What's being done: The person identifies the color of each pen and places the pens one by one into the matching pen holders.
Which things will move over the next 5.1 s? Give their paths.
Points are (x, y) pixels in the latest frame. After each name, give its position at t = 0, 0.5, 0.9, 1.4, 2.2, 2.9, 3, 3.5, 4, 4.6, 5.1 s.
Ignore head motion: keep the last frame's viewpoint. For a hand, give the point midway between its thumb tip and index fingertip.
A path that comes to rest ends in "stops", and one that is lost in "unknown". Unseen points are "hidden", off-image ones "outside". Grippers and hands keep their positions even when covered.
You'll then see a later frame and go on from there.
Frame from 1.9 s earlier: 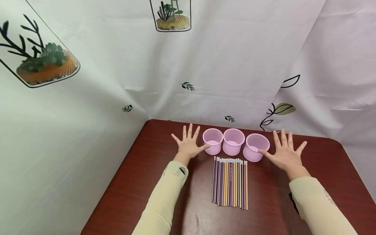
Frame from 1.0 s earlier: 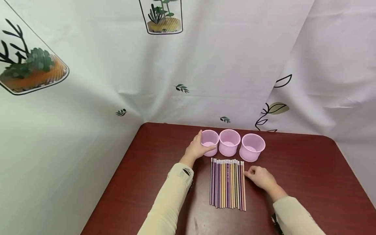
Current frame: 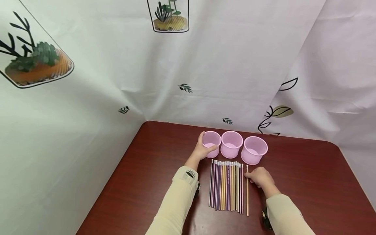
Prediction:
yellow pencil: (247, 191) (251, 189) (251, 187) (250, 186) (249, 174) (253, 163) (254, 162) (256, 153) (259, 144) (263, 135) (268, 126)
right hand: (248, 180) (249, 177) (249, 174) (247, 171) (249, 159) (254, 148) (254, 147) (257, 138) (261, 129) (268, 120) (276, 115)

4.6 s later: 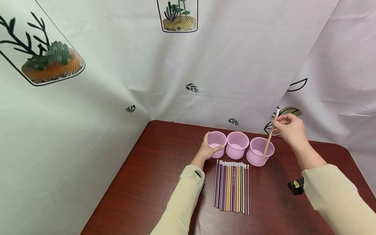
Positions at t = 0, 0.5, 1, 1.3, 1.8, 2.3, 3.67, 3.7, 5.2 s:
yellow pencil: (270, 136) (276, 127) (278, 132) (276, 136) (272, 141) (271, 142) (273, 145) stops
right hand: (276, 121) (285, 116) (288, 125) (286, 131) (279, 137) (277, 139) (280, 143) (281, 143) (245, 172)

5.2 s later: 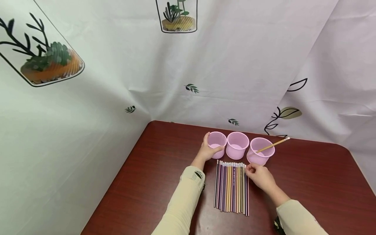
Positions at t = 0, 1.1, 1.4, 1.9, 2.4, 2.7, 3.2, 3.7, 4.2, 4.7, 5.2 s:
yellow pencil: (244, 189) (244, 188) (244, 188) (244, 187) (245, 187) (246, 186) (246, 183) (248, 179) (248, 174) (254, 161) (261, 150)
right hand: (246, 173) (245, 178) (246, 178) (245, 177) (244, 177) (244, 175) (245, 171) (249, 167) (250, 159) (258, 148) (268, 135)

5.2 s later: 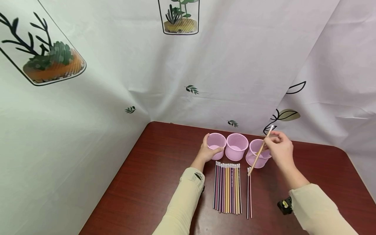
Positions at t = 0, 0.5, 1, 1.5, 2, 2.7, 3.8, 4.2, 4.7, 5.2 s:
yellow pencil: (261, 151) (268, 142) (279, 134) (282, 138) (278, 146) (275, 148) (273, 147) stops
right hand: (268, 137) (282, 129) (295, 129) (297, 132) (288, 142) (284, 146) (285, 144) (262, 141) (240, 170) (239, 178)

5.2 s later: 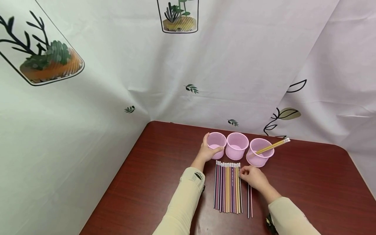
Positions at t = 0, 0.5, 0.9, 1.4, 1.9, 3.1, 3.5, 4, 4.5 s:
yellow pencil: (239, 188) (239, 188) (240, 188) (240, 186) (240, 184) (245, 173) (249, 163) (257, 152) (268, 139)
right hand: (239, 177) (239, 179) (239, 180) (238, 177) (238, 174) (247, 158) (253, 150) (263, 139) (281, 130)

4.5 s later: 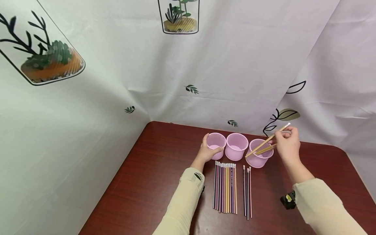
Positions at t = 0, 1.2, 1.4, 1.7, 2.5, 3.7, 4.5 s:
yellow pencil: (268, 140) (279, 144) (278, 145) (276, 147) (274, 149) stops
right hand: (280, 131) (292, 139) (291, 140) (289, 142) (283, 146) (291, 138) (238, 172)

